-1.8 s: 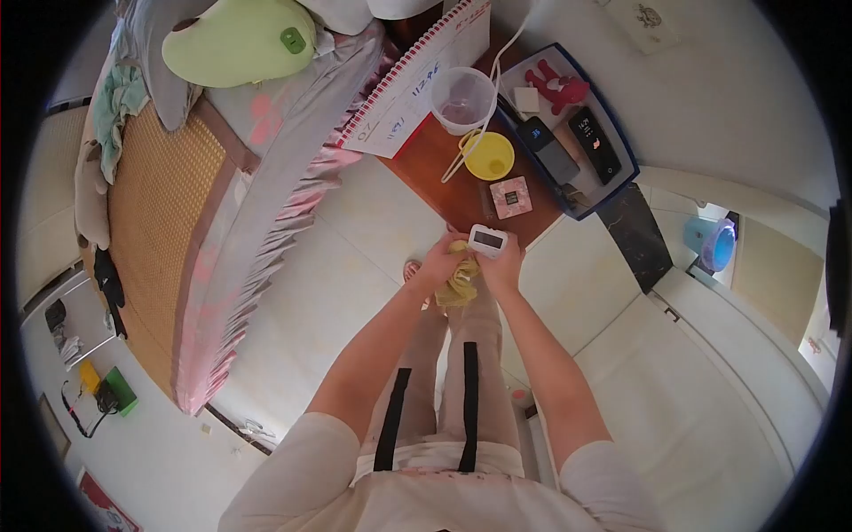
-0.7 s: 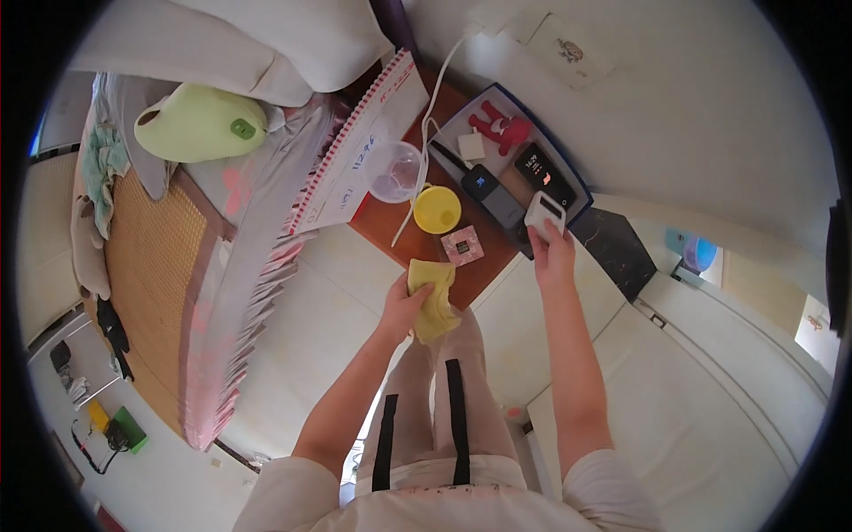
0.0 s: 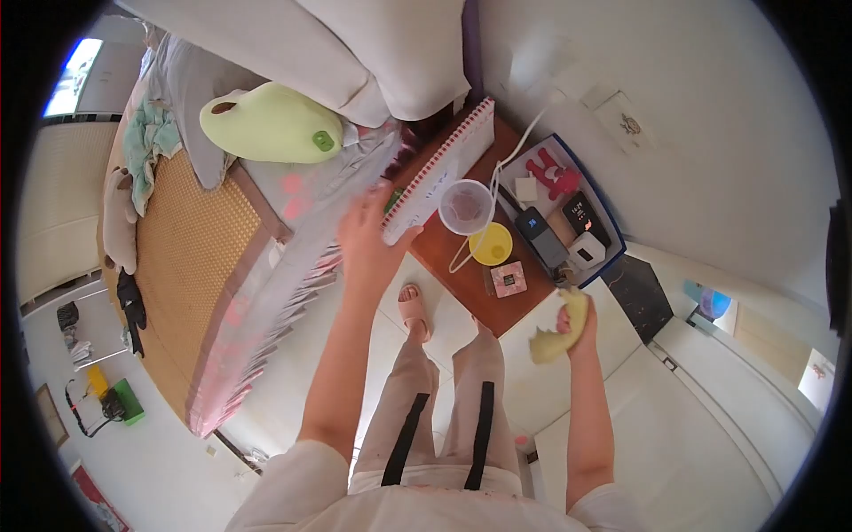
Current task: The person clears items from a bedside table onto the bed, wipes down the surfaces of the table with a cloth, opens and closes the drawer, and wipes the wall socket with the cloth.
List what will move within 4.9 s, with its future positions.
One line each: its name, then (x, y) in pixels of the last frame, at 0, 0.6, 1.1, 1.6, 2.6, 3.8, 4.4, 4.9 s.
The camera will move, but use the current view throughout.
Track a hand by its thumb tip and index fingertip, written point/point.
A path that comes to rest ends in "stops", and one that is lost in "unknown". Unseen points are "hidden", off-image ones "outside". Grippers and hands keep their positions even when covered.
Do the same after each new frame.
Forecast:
yellow cloth: (559, 330) (569, 324) (568, 445) (368, 421) (487, 309) (131, 271) (244, 273) (194, 362)
spiral desk calendar: (441, 173) (359, 224) (291, 271) (216, 265) (223, 277) stops
blue cardboard box of items: (559, 213) (562, 221) (576, 326) (299, 282) (334, 242) (216, 265) (207, 244) (219, 215)
white charger with cable: (564, 88) (564, 88) (564, 88) (564, 88) (564, 88) (95, 239) (222, 247) (184, 367)
left hand: (391, 207)/(366, 191) (321, 290)/(318, 287) (262, 345)/(270, 341) (197, 321)/(208, 310) (305, 296)/(313, 274) (197, 306)/(208, 291) (194, 275)/(205, 263) (208, 241)/(233, 232)
right hand: (581, 293)/(565, 296) (578, 293)/(573, 290) (577, 416)/(581, 401) (361, 382)/(366, 369) (517, 242)/(506, 249) (116, 244)/(117, 222) (222, 250)/(234, 236) (181, 370)/(191, 368)

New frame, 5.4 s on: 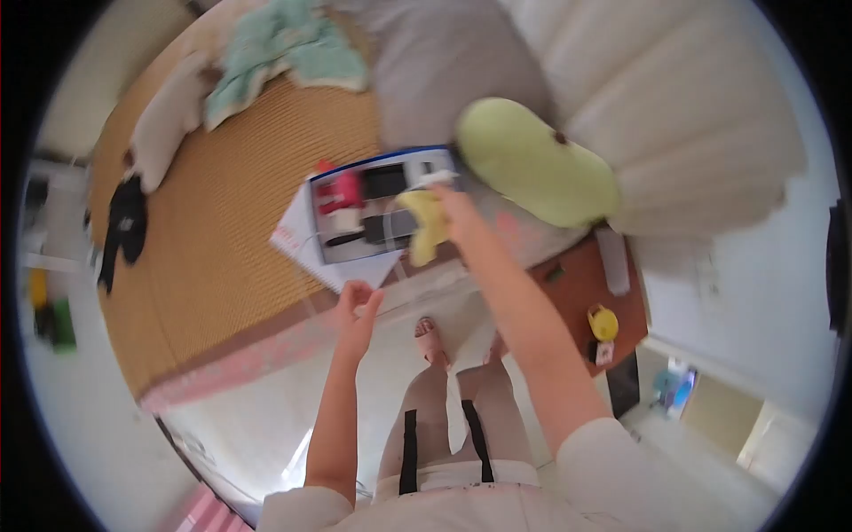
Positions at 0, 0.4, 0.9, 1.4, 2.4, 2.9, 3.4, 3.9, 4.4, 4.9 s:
yellow cloth: (425, 223) (589, 339) (600, 349) (561, 296) (585, 366) (542, 236) (609, 301) (602, 331) (562, 367) (573, 360)
yellow plastic cup: (603, 322) (603, 322) (601, 320) (546, 252) (483, 215) stops
small pink and black box: (603, 352) (603, 352) (603, 352) (603, 352) (596, 342) (522, 220) (515, 225) stops
green cucumber piece: (552, 273) (552, 273) (560, 275) (490, 238) (443, 258) (486, 266) (499, 284) (509, 299) (526, 295) (541, 313)
tall clear plastic container: (612, 261) (612, 261) (612, 261) (612, 261) (612, 261) (612, 261) (611, 254) (601, 283) (547, 302) (553, 322)
left hand: (378, 294)/(370, 289) (521, 323)/(520, 309) (563, 283)/(568, 264) (501, 244)/(486, 232) (450, 257)/(438, 254) (491, 269)/(477, 262) (503, 289)/(493, 278) (517, 299)/(512, 290) (556, 320)/(530, 286) (564, 337)/(542, 308)
right hand: (428, 182)/(418, 192) (592, 319)/(619, 302) (596, 334)/(618, 309) (548, 274)/(569, 236) (586, 345)/(610, 338) (509, 240)/(509, 203) (610, 272)/(631, 264) (594, 306)/(606, 298) (567, 336)/(578, 320) (579, 341)/(598, 341)

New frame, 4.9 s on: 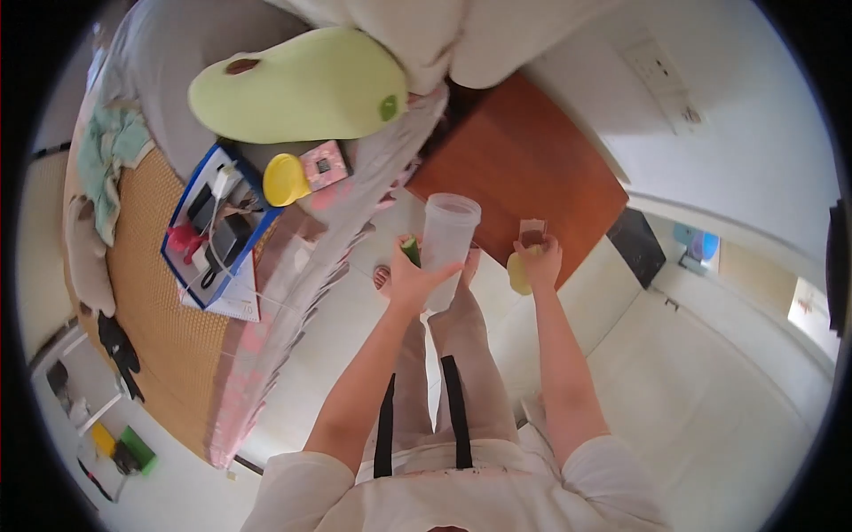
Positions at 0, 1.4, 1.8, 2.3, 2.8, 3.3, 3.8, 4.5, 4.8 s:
yellow cloth: (518, 273) (415, 458) (649, 432) (729, 312) (684, 334) (615, 226) (586, 173) (589, 180) (552, 110)
green cucumber piece: (411, 250) (366, 423) (689, 402) (771, 321) hidden hidden hidden hidden hidden
tall clear plastic container: (446, 247) (194, 246) stops
small clear plastic square: (532, 233) (413, 415) hidden hidden hidden hidden hidden hidden hidden
left hand: (460, 267)/(418, 239) (331, 400)/(377, 378) (690, 399)/(696, 356) (761, 324)/(756, 308) (693, 315)/(693, 301) (543, 238)/(536, 213) (512, 208)/(507, 176) (507, 215)/(503, 192) (517, 227)/(523, 206)
right hand: (516, 245)/(547, 234) (372, 433)/(376, 376) (681, 411)/(677, 391) (748, 305)/(741, 299) (691, 326)/(678, 321) (612, 244)/(614, 237) (575, 182)/(577, 161) (580, 186)/(580, 166) (537, 115)/(539, 93)

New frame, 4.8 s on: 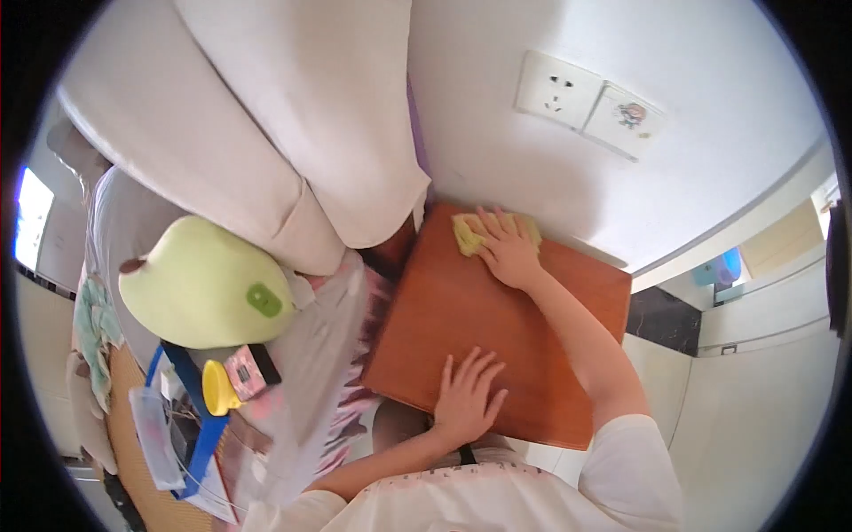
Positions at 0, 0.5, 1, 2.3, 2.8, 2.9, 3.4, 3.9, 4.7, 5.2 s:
yellow cloth: (493, 233) (557, 304) (463, 230) (494, 283) (419, 343) (469, 354) (459, 358) (554, 412) (491, 413) (604, 302)
left hand: (501, 393)/(498, 364) (415, 347)/(394, 310) (398, 339)/(383, 303) (381, 318)/(399, 317) (361, 302)/(384, 308) (361, 308)/(381, 311) (361, 305)/(385, 308) (406, 327)/(390, 306) (406, 344)/(389, 311) (453, 404)/(450, 354)
right hand: (480, 248)/(470, 220) (545, 322)/(542, 295) (453, 243)/(447, 229) (485, 300)/(473, 273) (408, 372)/(395, 336) (460, 376)/(450, 344) (446, 393)/(430, 359) (547, 450)/(530, 425) (483, 454)/(468, 427) (594, 315)/(594, 287)

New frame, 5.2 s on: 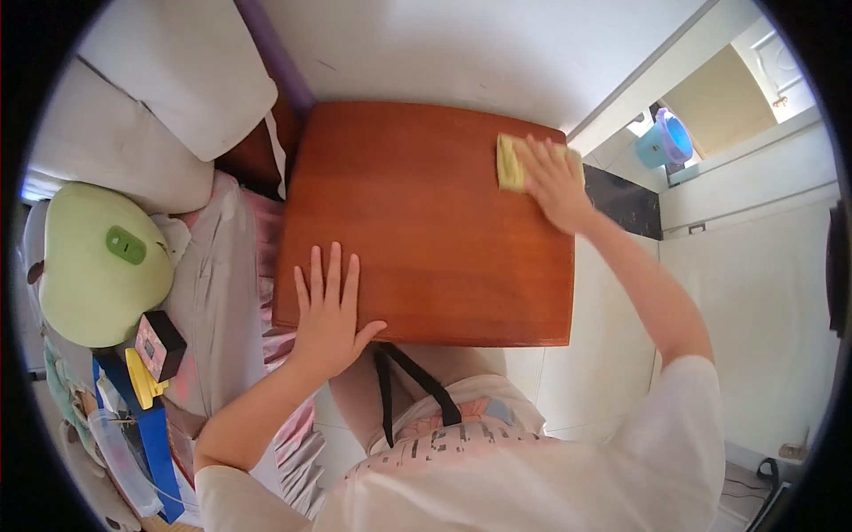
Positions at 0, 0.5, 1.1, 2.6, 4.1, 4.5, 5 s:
yellow cloth: (535, 165) (486, 288) (341, 231) (519, 308) (491, 174) (527, 321) (568, 348)
left hand: (376, 323)/(350, 258) (390, 340)/(355, 267) (391, 381)/(404, 349) (395, 383)/(407, 357) (400, 387)/(411, 335) (423, 363)/(426, 326) (541, 295)/(551, 250)
right hand: (528, 182)/(518, 149) (482, 321)/(456, 282) (348, 267)/(313, 239) (514, 341)/(495, 307) (462, 202)/(470, 160) (505, 356)/(509, 321) (563, 366)/(574, 351)

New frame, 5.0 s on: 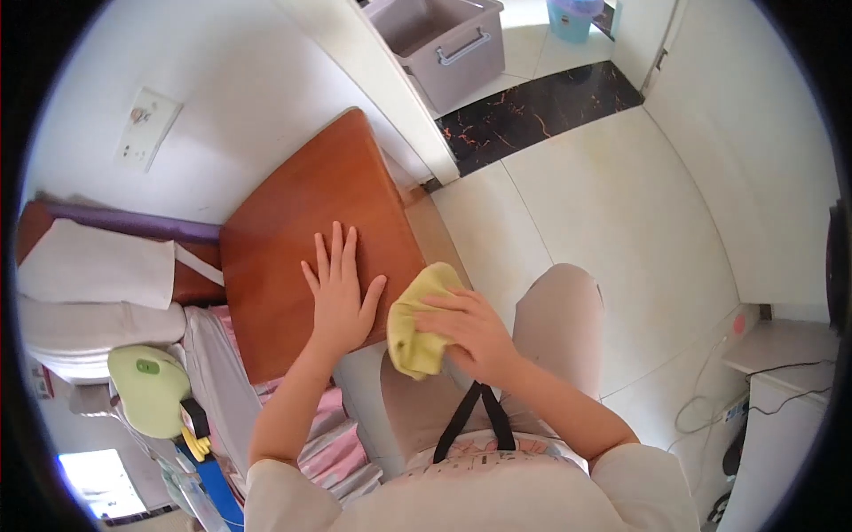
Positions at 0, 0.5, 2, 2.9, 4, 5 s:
yellow cloth: (423, 321) (429, 261) (409, 254) (353, 119) (393, 283) (247, 375)
left hand: (377, 277)/(352, 231) (384, 282)/(352, 229) (381, 277)/(348, 227) (375, 270)/(347, 224) (353, 284)/(355, 253) (261, 413)/(254, 392)
right hand: (439, 342)/(424, 324) (430, 285)/(429, 265) (403, 267)/(424, 223) (343, 126)/(362, 110) (412, 324)/(377, 312) (266, 391)/(243, 390)

